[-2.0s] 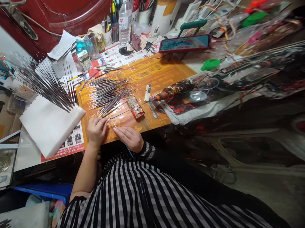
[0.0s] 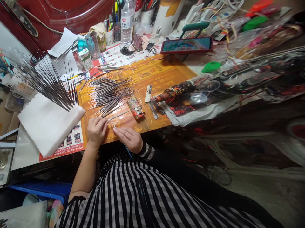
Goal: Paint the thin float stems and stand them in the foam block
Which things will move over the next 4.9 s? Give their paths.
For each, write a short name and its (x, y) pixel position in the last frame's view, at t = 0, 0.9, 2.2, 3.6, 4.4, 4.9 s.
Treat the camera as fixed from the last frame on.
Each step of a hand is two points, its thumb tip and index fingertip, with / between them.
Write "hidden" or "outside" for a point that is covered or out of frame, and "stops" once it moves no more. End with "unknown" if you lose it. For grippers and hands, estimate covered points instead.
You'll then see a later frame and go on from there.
thin blue-handled paintbrush: (123, 142) (127, 147) (141, 142) (164, 120) stops
thin dark float stem: (113, 118) (74, 100) hidden hidden hidden hidden
thin dark float stem: hidden hidden (99, 111) (111, 113) stops
left hand: (107, 121)/(108, 120) (78, 112)/(79, 112) (96, 116)/(96, 117) (103, 118)/(105, 115) stops
right hand: (119, 136)/(112, 132) (121, 140)/(114, 137) (131, 135)/(128, 129) (156, 114)/(155, 104) (157, 116)/(156, 106) (156, 117)/(154, 107)

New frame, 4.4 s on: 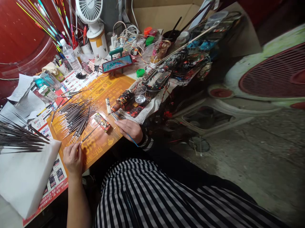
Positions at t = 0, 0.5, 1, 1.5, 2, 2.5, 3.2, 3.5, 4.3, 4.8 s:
thin blue-handled paintbrush: (125, 131) (125, 131) (121, 145) (116, 145) (116, 145) (117, 144) (116, 145) (116, 145) (103, 164) (104, 164)
right hand: (120, 129)/(113, 123) (119, 129)/(113, 123) (114, 140)/(107, 137) (110, 140)/(103, 136) (110, 139)/(104, 135) (111, 140)/(103, 136) (110, 140)/(103, 136) (110, 140)/(102, 136) (98, 160)/(89, 158) (99, 159)/(89, 157)

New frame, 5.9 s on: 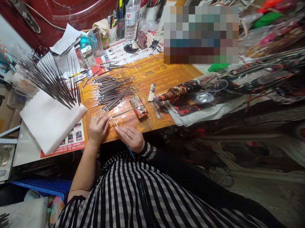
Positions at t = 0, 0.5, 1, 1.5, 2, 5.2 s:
thin blue-handled paintbrush: (125, 140) (124, 139) (124, 139) (124, 139) (126, 141) (133, 148)
left hand: (108, 120)/(109, 119) (108, 120)/(110, 119) (108, 120)/(109, 119) (108, 120)/(110, 119) (105, 119)/(106, 119) (101, 107)/(100, 103)
right hand: (120, 136)/(114, 129) (121, 135)/(114, 128) (120, 134)/(114, 129) (120, 135)/(114, 129) (121, 137)/(115, 132) (124, 140)/(120, 135)

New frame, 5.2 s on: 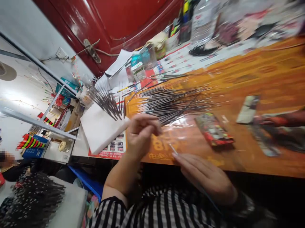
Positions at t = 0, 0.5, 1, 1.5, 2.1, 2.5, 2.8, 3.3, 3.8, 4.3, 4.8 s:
thin blue-handled paintbrush: (195, 181) (213, 181) (272, 174) (252, 142) (259, 142) hidden hidden hidden hidden hidden hidden
left hand: (149, 121)/(149, 116) (153, 125)/(152, 126) (154, 129)/(156, 127) (155, 129)/(159, 125) (156, 130)/(159, 126) stops
right hand: (181, 166)/(173, 157) (195, 165)/(187, 155) (244, 156)/(233, 140) (246, 135)/(241, 113) (250, 133)/(245, 112) outside unknown

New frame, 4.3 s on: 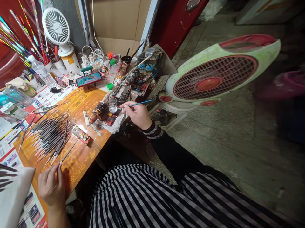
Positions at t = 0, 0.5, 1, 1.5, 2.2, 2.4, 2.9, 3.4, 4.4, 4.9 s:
thin blue-handled paintbrush: (135, 104) (140, 108) (107, 141) (105, 142) (105, 143) (105, 153) (99, 159) (98, 160) (98, 160) (95, 174)
right hand: (124, 105)/(121, 109) (129, 108)/(123, 110) (102, 141)/(95, 137) (100, 141)/(93, 137) (101, 142)/(94, 138) (98, 151)/(91, 147) (92, 154)/(85, 152) (92, 155)/(84, 153) (92, 156)/(84, 154) (89, 169)/(79, 169)

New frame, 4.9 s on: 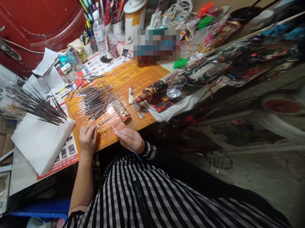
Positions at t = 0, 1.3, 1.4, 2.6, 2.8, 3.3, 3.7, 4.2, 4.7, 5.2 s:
thin blue-handled paintbrush: (127, 143) (116, 147) (116, 147) (115, 148) (115, 147) (115, 147) (117, 148) (118, 151) stops
thin dark float stem: (102, 124) (103, 125) (103, 125) (103, 126) (103, 126) (103, 126) (103, 126) (65, 117) (65, 114) hidden
left hand: (96, 129)/(97, 126) (97, 130)/(98, 129) (97, 130)/(98, 129) (97, 130)/(98, 129) (97, 130)/(98, 128) (97, 130)/(98, 128) (97, 130)/(98, 129) (70, 133)/(71, 131) (64, 130)/(67, 130) (82, 129)/(82, 130)
right hand: (120, 137)/(115, 132) (111, 142)/(105, 137) (111, 142)/(105, 137) (111, 142)/(104, 138) (111, 142)/(104, 138) (111, 142)/(103, 138) (112, 144)/(105, 141) (113, 146)/(106, 145) stops

